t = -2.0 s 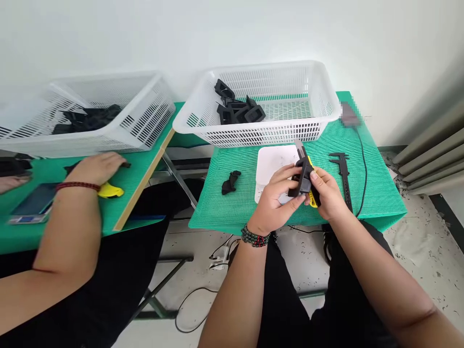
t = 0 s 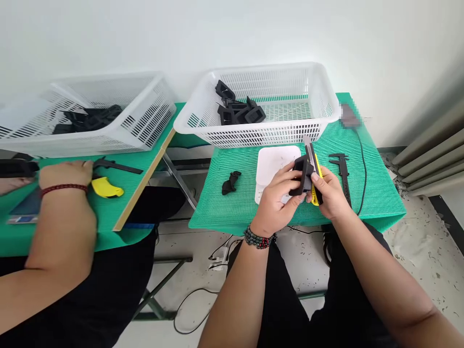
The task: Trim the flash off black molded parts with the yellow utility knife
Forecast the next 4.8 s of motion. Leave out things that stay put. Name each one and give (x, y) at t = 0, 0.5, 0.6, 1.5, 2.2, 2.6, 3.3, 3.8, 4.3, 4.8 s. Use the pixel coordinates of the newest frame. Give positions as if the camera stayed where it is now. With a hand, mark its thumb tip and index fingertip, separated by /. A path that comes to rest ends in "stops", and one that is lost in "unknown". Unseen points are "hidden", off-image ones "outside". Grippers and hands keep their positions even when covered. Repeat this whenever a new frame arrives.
black molded part: (302, 175) (274, 168) (275, 169) (280, 174) (289, 176) (290, 175) (283, 173) (302, 177) (286, 171) (294, 175)
yellow utility knife: (314, 172) (304, 177) (302, 181) (301, 176) (307, 169) (307, 169) (302, 178) (316, 173) (307, 171) (309, 170)
left hand: (304, 193)/(306, 188) (275, 174)/(278, 172) (275, 175)/(278, 174) (284, 184)/(284, 179) (290, 180)/(293, 176) (289, 182)/(292, 186) (284, 177)/(287, 169) (300, 191)/(305, 184) (283, 175)/(286, 173) (294, 183)/(298, 181)
right hand: (311, 171)/(310, 173) (303, 183)/(298, 183) (302, 183)/(300, 187) (305, 176)/(309, 191) (302, 178)/(303, 178) (307, 174)/(312, 188) (305, 178)/(303, 189) (317, 166)/(313, 177) (302, 180)/(303, 180) (308, 172)/(309, 181)

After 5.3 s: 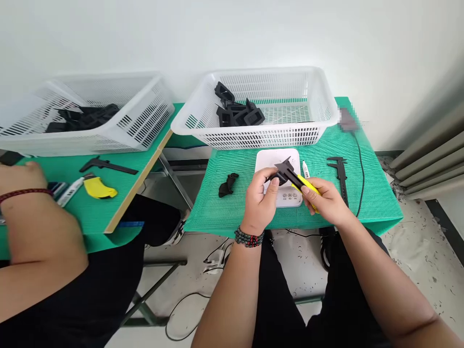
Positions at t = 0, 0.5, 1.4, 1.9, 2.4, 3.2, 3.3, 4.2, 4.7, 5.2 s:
black molded part: (281, 173) (294, 175) (283, 174) (269, 182) (279, 176) (282, 176) (279, 178) (283, 179) (285, 184) (250, 176)
yellow utility knife: (301, 182) (315, 174) (310, 173) (301, 177) (307, 174) (304, 174) (300, 183) (323, 164) (325, 163) (319, 168)
left hand: (279, 179)/(281, 171) (283, 185)/(287, 175) (283, 181)/(287, 179) (249, 170)/(267, 174) (275, 185)/(276, 178) (287, 179)/(289, 179) (283, 178)/(286, 179) (286, 183)/(291, 182) (287, 183)/(286, 192) (244, 170)/(250, 180)
right hand: (301, 186)/(302, 194) (313, 173)/(313, 184) (309, 180)/(310, 185) (300, 184)/(305, 192) (303, 178)/(316, 192) (299, 185)/(299, 186) (300, 187)/(297, 191) (320, 167)/(323, 177) (323, 168)/(325, 162) (328, 170)/(321, 165)

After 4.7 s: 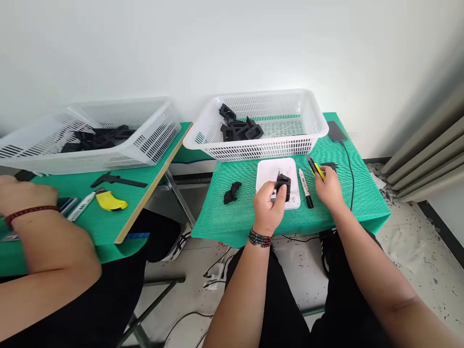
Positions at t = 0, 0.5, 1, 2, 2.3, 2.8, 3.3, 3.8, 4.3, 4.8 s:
black molded part: (283, 187) (252, 182) (252, 193) (274, 177) stops
yellow utility knife: (318, 169) (313, 174) (313, 176) (313, 176) (312, 176) (314, 181) stops
left hand: (284, 186)/(284, 194) (248, 177)/(252, 186) (250, 189)/(253, 189) (284, 196)/(290, 194) (316, 227)/(322, 237) (295, 217)/(303, 226) (267, 188)/(272, 178) (272, 187)/(273, 175) (272, 186)/(271, 176) (269, 188)/(268, 180)
right hand: (316, 173)/(318, 169) (321, 175)/(315, 172) (321, 180)/(315, 178) (321, 181)/(317, 179) (320, 180)/(316, 180) (323, 177)/(321, 177) (333, 175)/(339, 177) (327, 182)/(331, 182) (327, 179)/(333, 178) (325, 177)/(329, 178)

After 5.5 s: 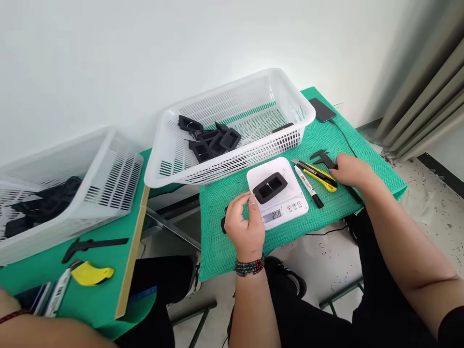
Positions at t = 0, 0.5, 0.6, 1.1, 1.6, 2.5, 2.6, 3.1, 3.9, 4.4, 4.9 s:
black caliper: (335, 170) (335, 170) (335, 170) (344, 167) (298, 184) (279, 219) (279, 220) (274, 223) (279, 221) stops
left hand: (251, 199)/(255, 197) (242, 207)/(247, 207) (241, 208)/(245, 208) (248, 206)/(253, 206) (252, 194)/(249, 193) (264, 202)/(261, 198) (263, 200)/(256, 198) (260, 196)/(252, 197) (261, 196)/(256, 196) stops
right hand: (331, 170)/(335, 167) (331, 173)/(335, 171) (330, 173)/(334, 171) (332, 171)/(333, 163) (295, 185)/(295, 190) (274, 212)/(273, 219) (274, 213)/(272, 220) (273, 216)/(269, 224) (273, 214)/(273, 228) stops

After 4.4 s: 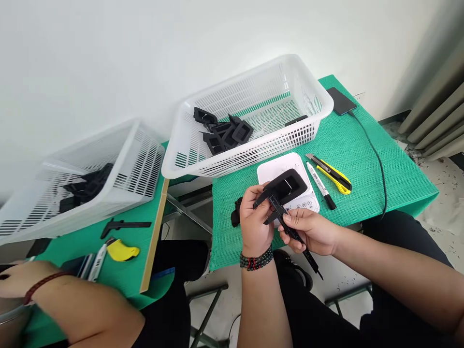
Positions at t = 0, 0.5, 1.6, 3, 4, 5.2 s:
black molded part: (286, 188) (286, 188) (288, 188) (289, 191) (292, 192) (277, 207)
black caliper: (289, 227) (289, 227) (290, 228) (298, 223) (298, 230) (292, 239)
left hand: (271, 193)/(266, 193) (271, 194)/(266, 193) (273, 196)/(266, 194) (289, 207)/(273, 197) (289, 210)/(274, 198) (269, 210)/(268, 190)
right hand: (282, 214)/(282, 228) (282, 215)/(283, 229) (283, 216)/(286, 234) (292, 218)/(307, 236) (290, 219)/(300, 241) (287, 233)/(294, 253)

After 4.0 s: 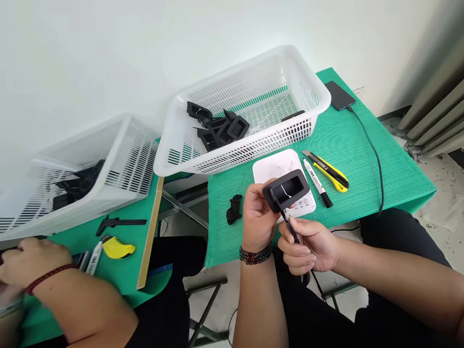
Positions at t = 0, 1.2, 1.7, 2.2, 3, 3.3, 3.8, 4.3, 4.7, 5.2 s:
black molded part: (286, 190) (271, 206) hidden hidden (266, 203) stops
black caliper: (292, 230) (286, 238) (278, 239) (275, 238) stops
left hand: (283, 209)/(269, 197) (262, 210)/(262, 188) unknown
right hand: (284, 219)/(294, 241) (281, 233)/(288, 253) (282, 233)/(287, 264) (284, 243)/(282, 261) (283, 236)/(284, 262) (283, 236)/(285, 261) (280, 238)/(284, 265) (280, 238)/(283, 260) (280, 238)/(281, 260) (280, 233)/(281, 258)

